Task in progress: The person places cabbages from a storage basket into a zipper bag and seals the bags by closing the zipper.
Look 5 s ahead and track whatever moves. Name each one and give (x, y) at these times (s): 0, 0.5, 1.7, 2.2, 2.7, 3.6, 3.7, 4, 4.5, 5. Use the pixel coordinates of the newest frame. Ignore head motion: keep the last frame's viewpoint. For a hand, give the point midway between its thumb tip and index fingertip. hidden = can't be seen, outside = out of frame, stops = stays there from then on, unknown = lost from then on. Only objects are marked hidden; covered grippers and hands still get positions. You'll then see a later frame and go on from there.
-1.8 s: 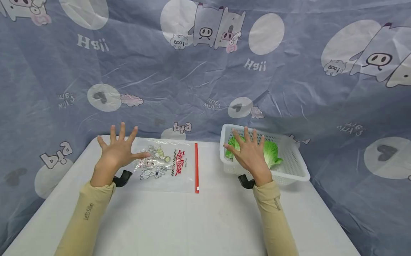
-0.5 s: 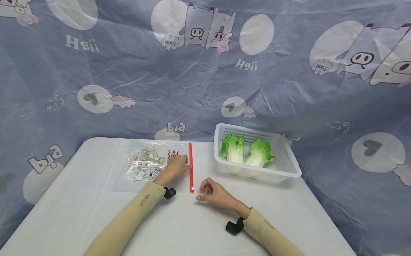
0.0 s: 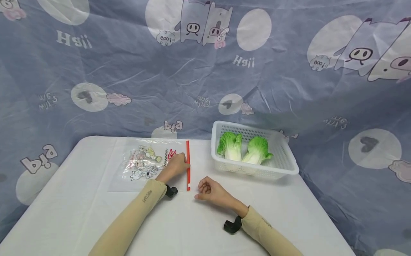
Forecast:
clear printed zipper bag with red seal: (151, 164) (147, 163) (142, 159) (143, 160) (136, 167) stops
left hand: (192, 165) (183, 169) (159, 145) (161, 148) (166, 158) (167, 159) stops
right hand: (202, 193) (198, 185) (183, 160) (185, 161) (194, 156) (239, 141) (239, 141) (238, 145) (237, 148) (239, 142)

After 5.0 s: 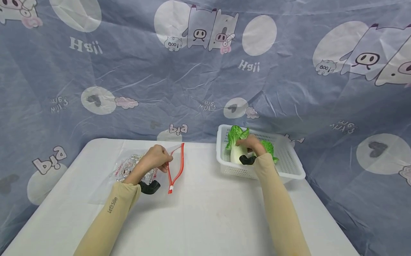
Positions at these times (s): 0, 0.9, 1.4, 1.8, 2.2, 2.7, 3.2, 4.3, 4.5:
clear printed zipper bag with red seal: (140, 171) (141, 170) (142, 168) (143, 168) (144, 167) (149, 163) (149, 157) (148, 168) (147, 173)
green and white napa cabbage: (238, 144) (239, 127) (211, 136) (197, 144) (195, 146) (188, 153) (183, 158) (178, 166) (174, 173)
left hand: (175, 162) (174, 160) (175, 159) (175, 157) (174, 154) (176, 151) (176, 148) (181, 151) (183, 151)
right hand: (244, 145) (247, 127) (218, 140) (205, 146) (202, 148) (197, 155) (190, 158) (188, 162) (184, 168)

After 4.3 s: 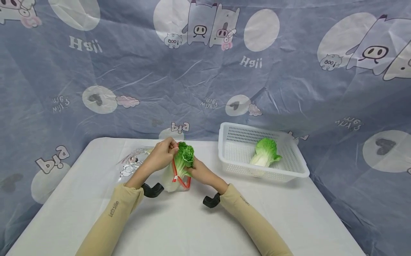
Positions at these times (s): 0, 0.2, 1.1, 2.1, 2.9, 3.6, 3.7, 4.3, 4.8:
clear printed zipper bag with red seal: (149, 167) (148, 172) (147, 173) (144, 170) (149, 164) (154, 167) (154, 167) (163, 161) (179, 158)
green and white napa cabbage: (180, 165) (175, 172) (174, 175) (167, 173) (166, 170) (170, 165) (171, 165) (172, 163) (183, 159)
left hand: (183, 150) (184, 150) (187, 156) (190, 161) (186, 157) (178, 147) (177, 147) (175, 141) (178, 166)
right hand: (189, 161) (185, 167) (186, 176) (183, 172) (183, 170) (200, 158) (199, 158) (200, 152) (210, 141)

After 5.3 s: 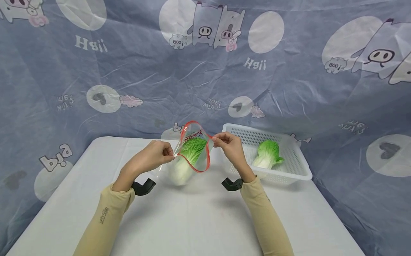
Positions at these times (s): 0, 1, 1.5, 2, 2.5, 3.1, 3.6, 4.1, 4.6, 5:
clear printed zipper bag with red seal: (184, 156) (155, 149) (159, 160) (162, 161) (167, 164) stops
green and white napa cabbage: (188, 159) (152, 156) (158, 164) (160, 164) (165, 166) stops
green and white napa cabbage: (268, 155) (268, 155) (268, 155) (268, 155) (268, 155) (268, 155) (267, 155) (262, 149) (260, 133) (244, 134)
left hand: (177, 160) (134, 128) (161, 146) (171, 141) (181, 147) stops
right hand: (218, 139) (198, 132) (195, 135) (199, 138) (229, 141) (277, 149) (277, 155) (267, 150) (269, 131) (253, 132)

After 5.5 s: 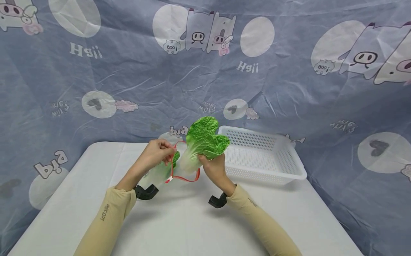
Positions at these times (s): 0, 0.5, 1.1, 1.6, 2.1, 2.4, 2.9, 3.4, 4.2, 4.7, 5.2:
clear printed zipper bag with red seal: (162, 168) (158, 171) (159, 173) (158, 177) (160, 175) (160, 175) (170, 170) (185, 165) (191, 157) (189, 159) (185, 158)
green and white napa cabbage: (161, 171) (154, 173) (154, 175) (153, 178) (153, 177) (151, 177) hidden hidden (203, 166) (200, 166) (196, 166)
green and white napa cabbage: (201, 145) (182, 158) (178, 168) (177, 175) (177, 174) (176, 174) (178, 168) (192, 164) (194, 158) (188, 161) (184, 165)
left hand: (179, 152) (174, 147) (176, 151) (182, 155) (180, 154) (179, 153) (174, 145) (180, 174) (171, 145) (157, 132) (159, 132)
right hand: (205, 145) (188, 161) (184, 171) (184, 181) (205, 170) (201, 167) (208, 157) (219, 146) (231, 141) (236, 141) (231, 142)

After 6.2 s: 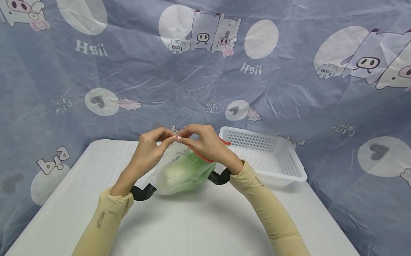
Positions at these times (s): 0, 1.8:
clear printed zipper bag with red seal: (182, 167) (170, 182)
green and white napa cabbage: (183, 173) (179, 181)
left hand: (180, 139) (207, 203)
right hand: (182, 140) (200, 148)

